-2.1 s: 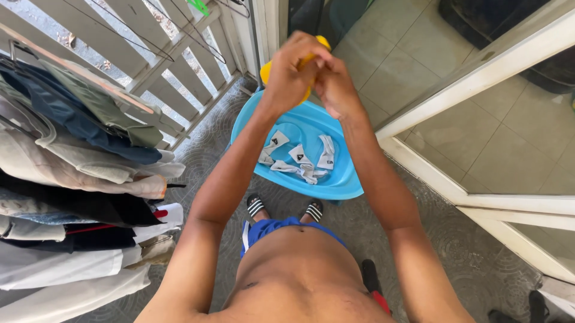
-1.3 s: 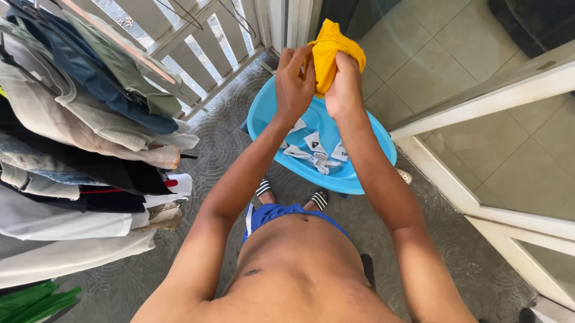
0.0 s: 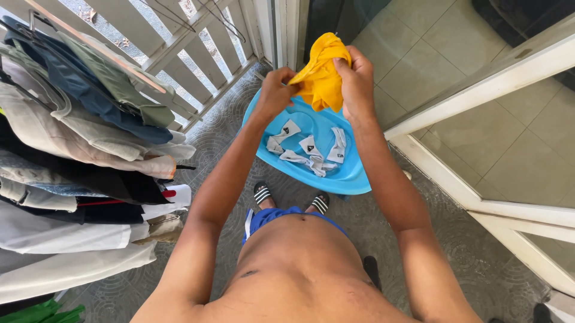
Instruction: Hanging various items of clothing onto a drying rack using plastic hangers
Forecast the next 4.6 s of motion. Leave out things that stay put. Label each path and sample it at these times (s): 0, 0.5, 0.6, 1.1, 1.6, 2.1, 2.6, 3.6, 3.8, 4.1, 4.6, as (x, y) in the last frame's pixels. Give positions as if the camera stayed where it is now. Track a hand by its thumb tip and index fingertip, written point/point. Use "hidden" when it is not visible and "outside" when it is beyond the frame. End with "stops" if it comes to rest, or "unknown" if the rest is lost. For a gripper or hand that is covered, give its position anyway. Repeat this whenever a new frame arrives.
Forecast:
small yellow garment: (323, 74) (317, 73) (307, 83) (313, 78) (292, 62) (266, 82) (251, 29) (342, 62) (364, 66) (357, 25) (379, 51)
green plastic hanger: outside outside outside outside outside outside outside outside (293, 26) (332, 43) (403, 20)
left hand: (303, 84)/(302, 84) (295, 56)/(308, 50) (305, 59)/(315, 50) (336, 107)/(341, 107) (239, 43)/(235, 41) (250, 12)/(257, 15) outside (338, 20)/(337, 19) (367, 34)/(362, 36) (382, 53)/(372, 63) (351, 80)/(348, 76)
right hand: (336, 55)/(332, 53) (343, 62)/(346, 53) (335, 71)/(333, 67) (325, 75)/(316, 54) (336, 47)/(334, 44) (277, 47)/(276, 55) (265, 7)/(262, 4) (356, 18)/(354, 13) (379, 22)/(379, 18) (364, 37)/(358, 18) (414, 23)/(419, 25)

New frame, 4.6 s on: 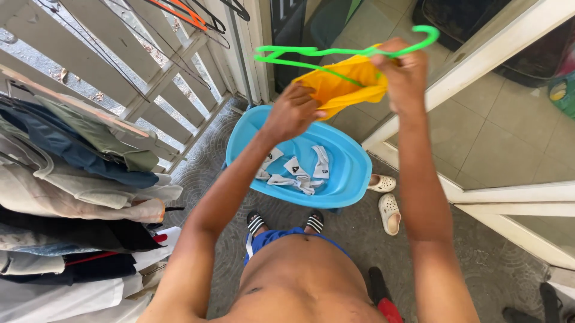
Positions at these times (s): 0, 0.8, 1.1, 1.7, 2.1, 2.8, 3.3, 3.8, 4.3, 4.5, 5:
small yellow garment: (343, 83) (317, 99) (314, 102) (306, 83) (304, 81) (323, 84) (334, 87) (319, 95) (331, 101) (319, 95) (320, 100)
green plastic hanger: (359, 54) (333, 81) (327, 74) (293, 54) (288, 52) (359, 56) (358, 58) (337, 71) (322, 78) (317, 66) (317, 74)
left hand: (323, 112)/(320, 108) (315, 95)/(303, 87) (310, 89)/(303, 84) (281, 66)/(278, 65) (277, 62)/(272, 66) (268, 73)/(267, 60) (264, 75)/(272, 58) (299, 71)/(302, 67) (309, 86)/(302, 93) (306, 77)/(300, 83) (299, 83)/(295, 89)
right hand: (369, 56)/(374, 57) (328, 87)/(328, 83) (334, 79)/(328, 69) (366, 75)/(360, 73) (353, 94)/(360, 79) (361, 71)/(355, 68) (362, 72)/(358, 72) (342, 83)/(338, 80) (358, 69)/(347, 64) (356, 75)/(355, 59) (353, 85)/(352, 80)

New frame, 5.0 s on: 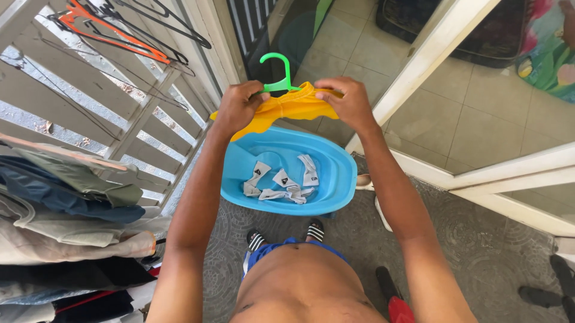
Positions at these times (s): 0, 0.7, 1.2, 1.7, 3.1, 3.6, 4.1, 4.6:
small yellow garment: (289, 108) (286, 110) (232, 149) (167, 154) (131, 130) (69, 107) (93, 136) (93, 136)
green plastic hanger: (280, 83) (257, 91) (195, 146) (119, 144) (67, 101) (61, 98) (70, 109) (70, 109)
left hand: (267, 94)/(264, 101) (245, 84)/(241, 101) (207, 144)/(217, 152) (116, 152)/(133, 160) (56, 105)/(75, 112) (50, 103)/(64, 109) (55, 107)/(45, 101) (185, 120)/(191, 118)
right hand: (318, 89)/(316, 85) (302, 105)/(303, 100) (234, 156)/(234, 149) (110, 150)/(99, 145) (59, 111)/(54, 109) (64, 113)/(57, 107) (101, 95)/(98, 89) (252, 110)/(243, 106)

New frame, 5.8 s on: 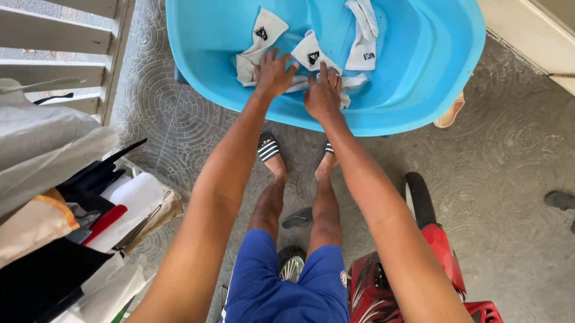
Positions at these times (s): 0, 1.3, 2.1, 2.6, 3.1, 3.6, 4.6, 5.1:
white sock with black logo: (258, 43) outside hidden hidden hidden hidden hidden hidden
white sock with black logo: (314, 56) (320, 31) hidden hidden hidden hidden hidden hidden
left hand: (295, 64)/(292, 55) (262, 37)/outside (97, 235)/(80, 225) outside unknown
right hand: (305, 91)/(309, 76) outside unknown

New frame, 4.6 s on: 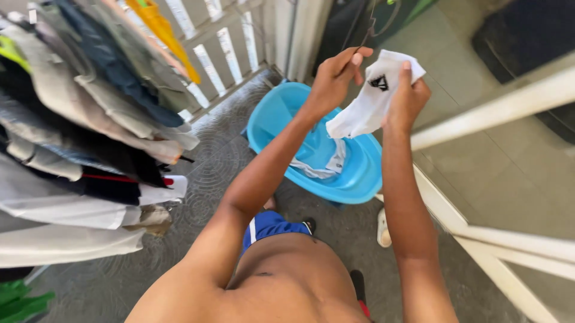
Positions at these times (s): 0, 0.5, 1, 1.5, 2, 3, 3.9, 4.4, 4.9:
white sock with black logo: (373, 94) (409, 90) (403, 121) (413, 104) (375, 125) (378, 101) (408, 109) (428, 114) (442, 117)
white sock with black logo: hidden hidden hidden (388, 155) (421, 125) (406, 147) (416, 111) (453, 125) (409, 113)
thin wire hanger: (363, 40) (446, 96) (421, 123) (407, 123) (443, 119) (413, 111) (431, 119) (443, 84) (455, 81)
left hand: (361, 56)/(373, 51) (410, 110)/(431, 85) (414, 96)/(398, 103) (409, 73)/(409, 73) (367, 110)/(378, 112) (386, 85)/(383, 82) (416, 139)/(410, 138) (391, 101)/(393, 104) (402, 106)/(403, 107)
right hand: (408, 63)/(396, 67) (424, 86)/(416, 94) (429, 98)/(424, 118) (421, 104)/(411, 119) (456, 100)/(432, 112) (424, 113)/(408, 131) (445, 96)/(423, 95) (477, 118)/(493, 100) (428, 107)/(434, 86)

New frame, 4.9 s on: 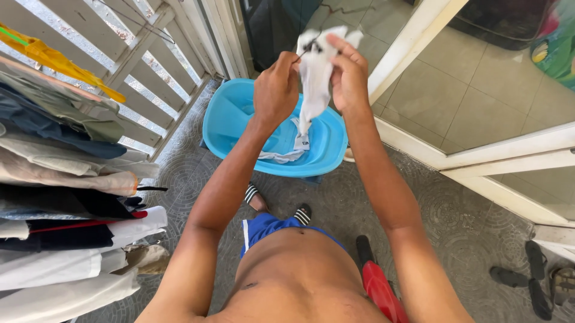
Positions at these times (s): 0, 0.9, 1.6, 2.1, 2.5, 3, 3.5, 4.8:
white sock with black logo: (339, 63) (361, 58) (343, 75) (348, 83) (343, 88) (343, 90) (320, 69) outside
white sock with black logo: (316, 72) (311, 77) (304, 82) (305, 95) (302, 94) (306, 98) (291, 95) (47, 5)
thin wire hanger: (328, 22) (346, 31) (339, 43) (332, 48) (335, 53) (335, 52) (299, 59) outside
left hand: (295, 65)/(297, 66) (298, 65)/(300, 66) (285, 63)/(288, 60) (275, 55)/(280, 57) (277, 62)/(283, 61) (278, 64)/(284, 63) (280, 89)/(283, 84) (28, 5)/outside
right hand: (330, 60)/(328, 37) (316, 78)/(327, 59) (355, 62)/(380, 30) (373, 63)/(362, 54) (365, 64)/(361, 68) (363, 78)/(378, 51) (339, 64)/(361, 43) (44, 8)/outside

